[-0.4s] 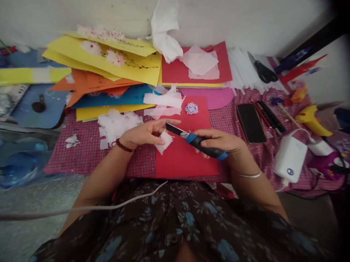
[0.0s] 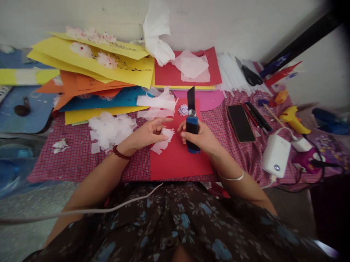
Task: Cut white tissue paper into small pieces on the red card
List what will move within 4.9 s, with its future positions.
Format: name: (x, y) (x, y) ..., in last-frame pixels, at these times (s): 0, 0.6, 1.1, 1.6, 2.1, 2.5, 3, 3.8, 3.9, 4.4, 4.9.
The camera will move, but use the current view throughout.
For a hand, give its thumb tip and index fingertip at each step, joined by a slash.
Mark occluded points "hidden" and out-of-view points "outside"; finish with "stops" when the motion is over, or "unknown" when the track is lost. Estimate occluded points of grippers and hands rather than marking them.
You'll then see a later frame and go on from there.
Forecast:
blue and black utility knife: (192, 122) (197, 119) (114, 110) (116, 74) (121, 100) (118, 119) (180, 120) (185, 118) (180, 121) stops
short white tissue strip: (164, 140) (165, 143) (163, 148) (123, 114) (116, 131) (111, 140) (162, 143) (169, 134) (168, 137) (167, 141) (167, 141)
left hand: (170, 139)/(175, 122) (169, 145)/(176, 133) (167, 147)/(162, 147) (127, 101)/(133, 111) (114, 133)/(106, 136) (125, 148)/(106, 131) (165, 140)/(165, 139) (170, 132)/(168, 137) (171, 135)/(169, 138) (175, 139)/(172, 138) (173, 133)/(169, 138)
right hand: (179, 136)/(184, 129) (183, 127)/(190, 123) (125, 125)/(121, 119) (110, 105)/(127, 89) (118, 125)/(124, 113) (112, 141)/(119, 131) (173, 135)/(177, 129) (171, 128)/(177, 124) (168, 135)/(175, 126) (167, 138)/(173, 128) (168, 138)/(173, 130)

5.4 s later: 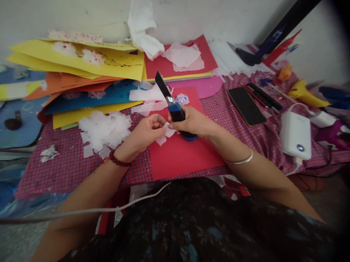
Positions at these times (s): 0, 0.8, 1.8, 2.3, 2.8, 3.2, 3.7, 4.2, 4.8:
blue and black utility knife: (175, 109) (178, 107) (175, 111) (181, 104) (178, 107) (177, 107) (177, 107) (185, 131) (185, 133)
short white tissue strip: (166, 133) (164, 142) (166, 133) (167, 127) (167, 129) (167, 129) (168, 129) (139, 114) (149, 114)
left hand: (170, 132)/(165, 126) (164, 113)/(168, 127) (166, 136)/(172, 117) (161, 111)/(167, 132) (163, 131)/(168, 133) (164, 131)/(168, 134) (170, 126)/(165, 129) (140, 109)/(137, 110) (150, 115)/(146, 117)
right hand: (167, 129)/(172, 120) (169, 124)/(173, 117) (168, 128)/(170, 120) (171, 121)/(177, 114) (168, 121)/(174, 117) (167, 123)/(172, 118) (166, 124)/(172, 116) (179, 133)/(185, 136) (179, 137)/(184, 139)

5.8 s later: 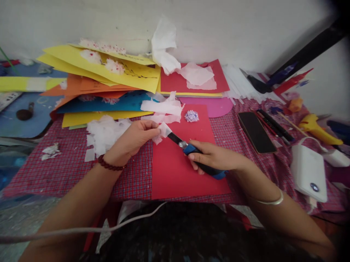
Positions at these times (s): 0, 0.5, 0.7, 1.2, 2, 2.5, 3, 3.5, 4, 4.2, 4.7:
blue and black utility knife: (192, 151) (192, 151) (192, 151) (191, 151) (190, 149) (191, 150) (194, 156) (193, 157) (195, 155) (195, 156) (200, 131)
short white tissue strip: (163, 132) (167, 136) (169, 138) (171, 139) (174, 137) (174, 140) (168, 145) (170, 147) (166, 145) (167, 148) (173, 144)
left hand: (163, 133)/(160, 134) (166, 136)/(163, 138) (168, 139)/(165, 140) (168, 143)/(165, 144) (176, 140)/(174, 138) (176, 144)/(173, 148) (170, 148)/(169, 150) (174, 153)/(175, 152) (166, 150)/(163, 153) (166, 153)/(162, 156) (176, 149)/(170, 154)
right hand: (186, 156)/(190, 158) (185, 156)/(190, 158) (185, 155)/(190, 157) (185, 157)/(190, 158) (184, 154)/(188, 155) (185, 157)/(188, 157) (190, 163)/(196, 164) (190, 165)/(195, 165) (192, 164)/(196, 165) (193, 164)/(198, 164) (181, 146)/(189, 139)

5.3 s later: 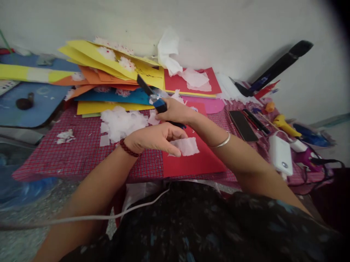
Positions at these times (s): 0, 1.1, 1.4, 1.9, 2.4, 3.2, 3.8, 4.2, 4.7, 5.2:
blue and black utility knife: (159, 104) (205, 112) (206, 117) (210, 109) (198, 117) (201, 115) stops
short white tissue strip: (185, 147) (184, 126) (183, 127) (188, 128) (185, 132) (187, 127) stops
left hand: (181, 158)/(187, 150) (180, 130)/(177, 134) (181, 125)/(179, 131) (181, 127)/(183, 131) (183, 128)/(179, 134) (184, 125)/(181, 129) (188, 128)/(186, 130) (189, 132)/(189, 125) (186, 128)/(185, 131) (185, 126)/(181, 132)
right hand: (158, 118)/(159, 111) (187, 122)/(195, 120) (188, 129)/(193, 126) (193, 116)/(195, 119) (186, 129)/(190, 125) (187, 124)/(192, 121) (188, 124)/(193, 121) (187, 125)/(192, 121) (187, 125)/(192, 121) (187, 121)/(191, 117)

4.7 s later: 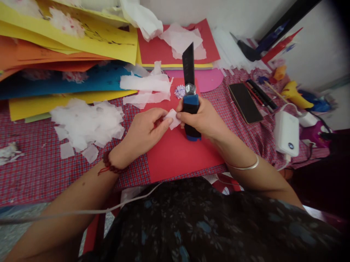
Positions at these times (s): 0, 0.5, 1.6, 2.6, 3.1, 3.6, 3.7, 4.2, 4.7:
blue and black utility knife: (191, 98) (191, 97) (189, 132) (189, 134) (189, 132) (189, 130) (188, 130) (188, 131) (186, 133)
short white tissue strip: (173, 119) (172, 117) (146, 103) (149, 106) (155, 112) (157, 113) (157, 113) (159, 112) (166, 122)
left hand: (171, 120)/(171, 123) (169, 118)/(166, 127) (150, 104)/(147, 111) (151, 106)/(147, 112) (155, 112)/(152, 118) (159, 114)/(153, 121) (159, 115)/(154, 120) (163, 118)/(159, 110) (170, 128)/(169, 123)
right hand: (172, 116)/(178, 109) (171, 110)/(177, 103) (181, 134)/(188, 138) (181, 135)/(187, 139) (181, 132)/(186, 137) (181, 131)/(187, 137) (181, 132)/(187, 137) (180, 132)/(185, 137) (179, 133)/(182, 138)

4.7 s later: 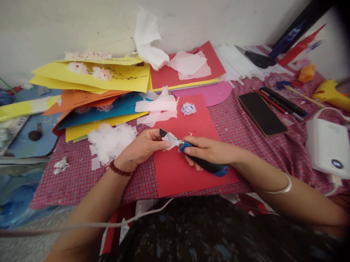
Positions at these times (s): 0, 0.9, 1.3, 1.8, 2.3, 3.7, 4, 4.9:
blue and black utility knife: (190, 150) (196, 142) (191, 149) (189, 153) (190, 149) (197, 151) stops
short white tissue strip: (170, 140) (116, 126) hidden hidden hidden hidden hidden hidden
long white tissue strip: (158, 116) (158, 116) (158, 116) (166, 116) (168, 105) (195, 125) (192, 123) (179, 134)
left hand: (173, 146)/(173, 141) (119, 128)/(113, 128) (94, 133)/(94, 129) (160, 122)/(162, 119) (166, 110)/(164, 114) (179, 153)/(204, 143) (189, 146)/(196, 146) (185, 135)/(180, 134)
right hand: (181, 150)/(187, 155) (191, 147)/(193, 145) (190, 151)/(188, 148) (184, 152)/(182, 147) (184, 151)/(183, 146) (197, 103)/(202, 107) (193, 106)/(198, 110) (183, 125)/(182, 131)

